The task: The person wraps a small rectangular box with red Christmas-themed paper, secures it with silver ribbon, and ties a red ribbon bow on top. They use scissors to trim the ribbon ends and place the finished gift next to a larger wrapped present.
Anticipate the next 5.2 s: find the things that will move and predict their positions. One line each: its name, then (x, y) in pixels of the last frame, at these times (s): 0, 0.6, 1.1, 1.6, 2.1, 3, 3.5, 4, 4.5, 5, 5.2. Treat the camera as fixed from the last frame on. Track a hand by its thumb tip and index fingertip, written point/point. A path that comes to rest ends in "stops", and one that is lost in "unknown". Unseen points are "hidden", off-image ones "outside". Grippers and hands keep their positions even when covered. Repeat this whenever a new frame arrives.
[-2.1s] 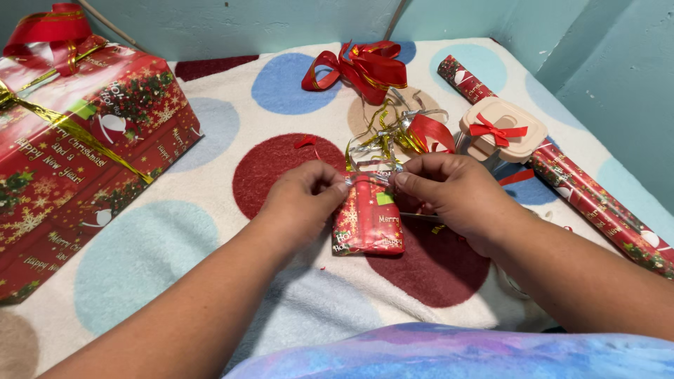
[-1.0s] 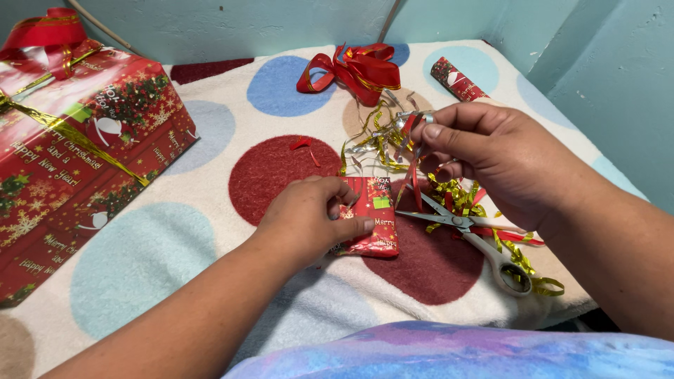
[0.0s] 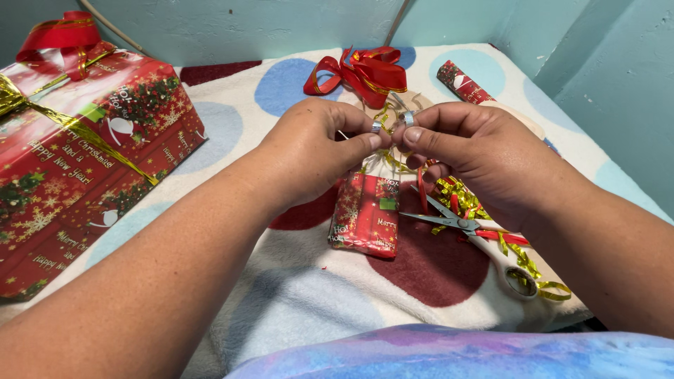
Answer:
thin silver ribbon: (393, 132) (402, 127) (410, 121) (410, 113) (406, 133) (398, 136) (412, 144) (411, 132) (392, 148) (378, 186) (381, 198)
left hand: (381, 141)/(381, 141) (384, 115)/(390, 115) (392, 121)/(397, 115) (390, 103)/(393, 102) (396, 120)/(403, 114) (414, 111)/(418, 106) (413, 130)/(419, 110) (403, 134)/(387, 119) (379, 167)/(358, 162) (350, 221)/(325, 224) (350, 237)/(328, 241)
right hand: (410, 135)/(397, 140) (412, 127)/(401, 134) (425, 118)/(414, 123) (441, 104)/(427, 112) (408, 152)/(402, 154) (409, 123)/(400, 121) (436, 87)/(414, 119) (432, 105)/(418, 120) (438, 90)/(420, 107) (435, 88)/(425, 91) (430, 96)/(426, 88)

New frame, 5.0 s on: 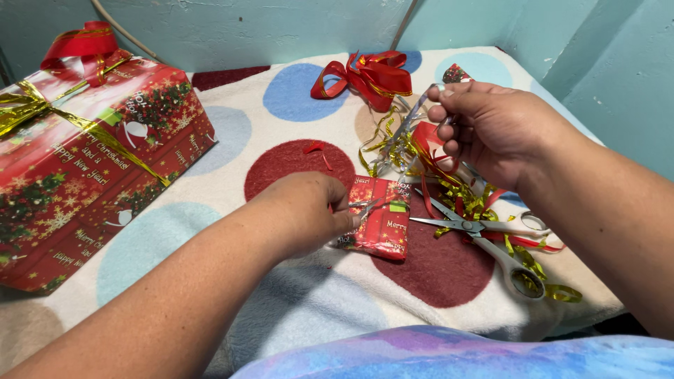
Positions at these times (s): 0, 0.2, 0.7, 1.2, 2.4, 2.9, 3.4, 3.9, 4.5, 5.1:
small red wrapped gift box: (377, 217) (377, 217) (377, 217) (377, 217) (375, 216) (366, 192) (354, 205) (332, 210) (326, 216) (327, 217)
thin silver ribbon: (383, 189) (387, 201) (380, 209) (383, 211) (371, 212) (363, 183) (351, 196) (335, 201) (325, 206) (332, 209)
left hand: (355, 223)/(331, 226) (355, 239)/(334, 242) (359, 257)/(332, 264) (364, 254)/(331, 263) (349, 255)/(336, 256) (320, 205)/(323, 214) (301, 208)/(306, 214) (284, 197)/(284, 207) (277, 210)/(271, 215) (274, 217)/(271, 220)
right hand: (441, 93)/(431, 96) (436, 101)/(432, 93) (420, 190)/(404, 168) (424, 217)/(416, 198) (391, 171)/(395, 174) (406, 156)/(404, 165) (399, 188)/(397, 198) (389, 206)/(386, 216) (392, 200)/(394, 216) (397, 205)/(406, 215)

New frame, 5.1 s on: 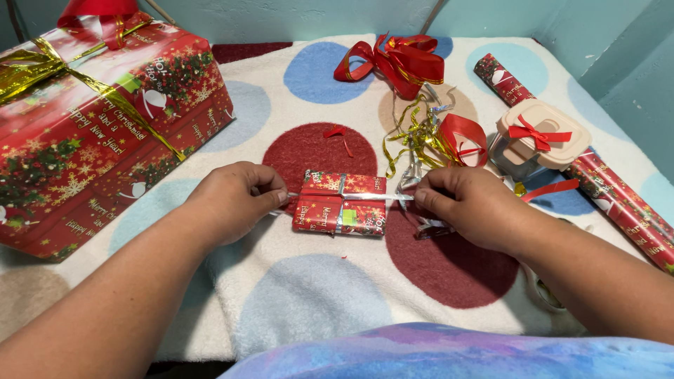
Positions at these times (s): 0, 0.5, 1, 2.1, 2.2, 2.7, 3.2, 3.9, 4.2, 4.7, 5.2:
small red wrapped gift box: (340, 203) (342, 206) (344, 208) (343, 183) (342, 169) (332, 162) (333, 165) (345, 220) stops
thin silver ribbon: (345, 196) (346, 197) (343, 199) (347, 173) (351, 168) (327, 164) (335, 168) (343, 219) (346, 218) (345, 219) (351, 211)
left hand: (286, 199)/(282, 202) (284, 197)/(279, 196) (290, 225)/(286, 221) (298, 179)/(305, 182) (294, 172)/(297, 172) (305, 195)/(318, 175) (298, 191)/(311, 206) (308, 225)/(291, 224) (315, 217)/(301, 223) (340, 204)/(329, 209) (339, 200)/(350, 201)
right hand: (414, 197)/(421, 208) (416, 198)/(422, 201) (406, 164)/(407, 170) (376, 185)/(380, 185) (379, 175)/(380, 178) (383, 151)/(377, 167) (381, 185)/(389, 202) (382, 227)/(394, 227) (377, 216)/(390, 225) (368, 207)/(374, 224) (369, 189)/(368, 206)

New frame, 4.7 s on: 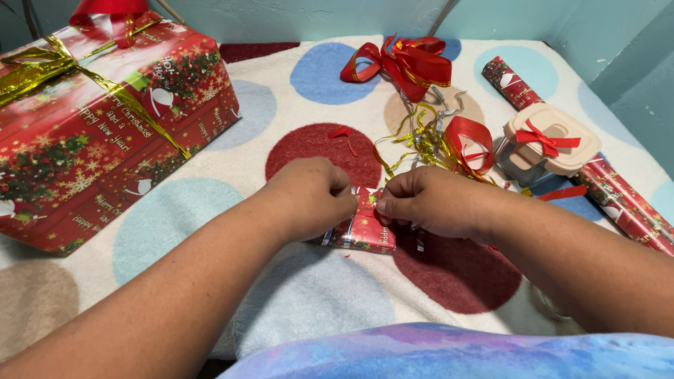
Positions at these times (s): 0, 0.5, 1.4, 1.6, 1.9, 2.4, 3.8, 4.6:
small red wrapped gift box: (355, 222) (355, 222) (355, 222) (355, 222) (365, 222) (374, 224) (380, 214) (380, 214)
thin silver ribbon: (353, 218) (359, 210) (366, 195) (374, 192) (363, 193) (375, 196) (390, 192) (388, 190)
white-handled scissors: (507, 240) (507, 240) (507, 240) (507, 240) (507, 240) (507, 240) (506, 228) (546, 217)
tangle of red and gold ribbon scraps: (495, 233) (495, 233) (495, 233) (495, 233) (495, 233) (495, 233) (495, 233) (517, 233)
left hand: (349, 203)/(337, 208) (347, 200)/(358, 200) (363, 212)/(367, 205) (360, 216)/(358, 187) (368, 212)/(378, 192) (371, 203)/(378, 187) (376, 198)/(373, 195) (374, 195)/(373, 193)
right hand: (377, 207)/(382, 224) (378, 189)/(376, 206) (378, 163)/(376, 177) (368, 167)/(368, 181) (349, 171)/(350, 183) (337, 174)/(345, 190) (500, 245)/(498, 220) (515, 191)/(513, 148)

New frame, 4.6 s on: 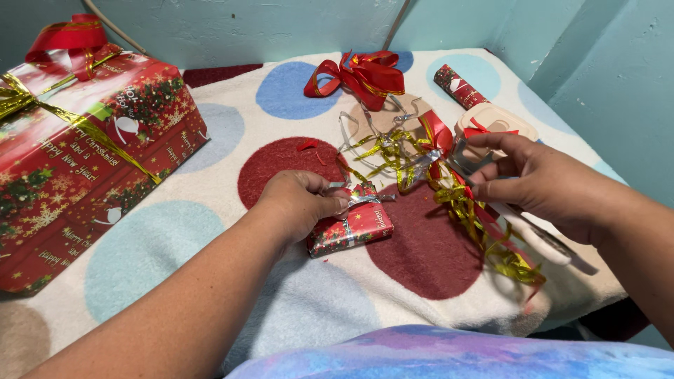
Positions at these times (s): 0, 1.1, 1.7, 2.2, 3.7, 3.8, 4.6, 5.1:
white-handled scissors: (500, 208) (501, 207) (528, 170) (515, 162) (427, 135) (419, 128) (410, 134) (401, 139)
tangle of red and gold ribbon scraps: (476, 226) (456, 234) stops
right hand: (474, 188)/(468, 149) (478, 192)/(465, 164) (479, 142)/(475, 157) (472, 116)/(486, 131) (408, 183)/(407, 180) (414, 174)/(413, 166) (438, 140)/(415, 161) (419, 182)/(407, 175)

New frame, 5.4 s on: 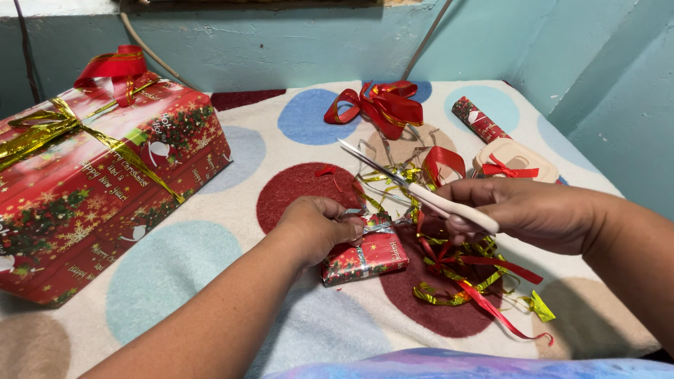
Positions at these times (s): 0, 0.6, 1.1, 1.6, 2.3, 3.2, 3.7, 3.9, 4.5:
white-handled scissors: (418, 191) (457, 239) (418, 225) (406, 213) (402, 185) (393, 189) (395, 194) (395, 197) (411, 201)
right hand: (457, 225)/(430, 218) (511, 248)/(486, 270) (455, 225)/(456, 261) (439, 208)/(419, 248) (436, 178)/(420, 223) (431, 194)/(412, 225) (431, 205)/(406, 229) (426, 216)/(411, 229) (429, 227)/(440, 211)

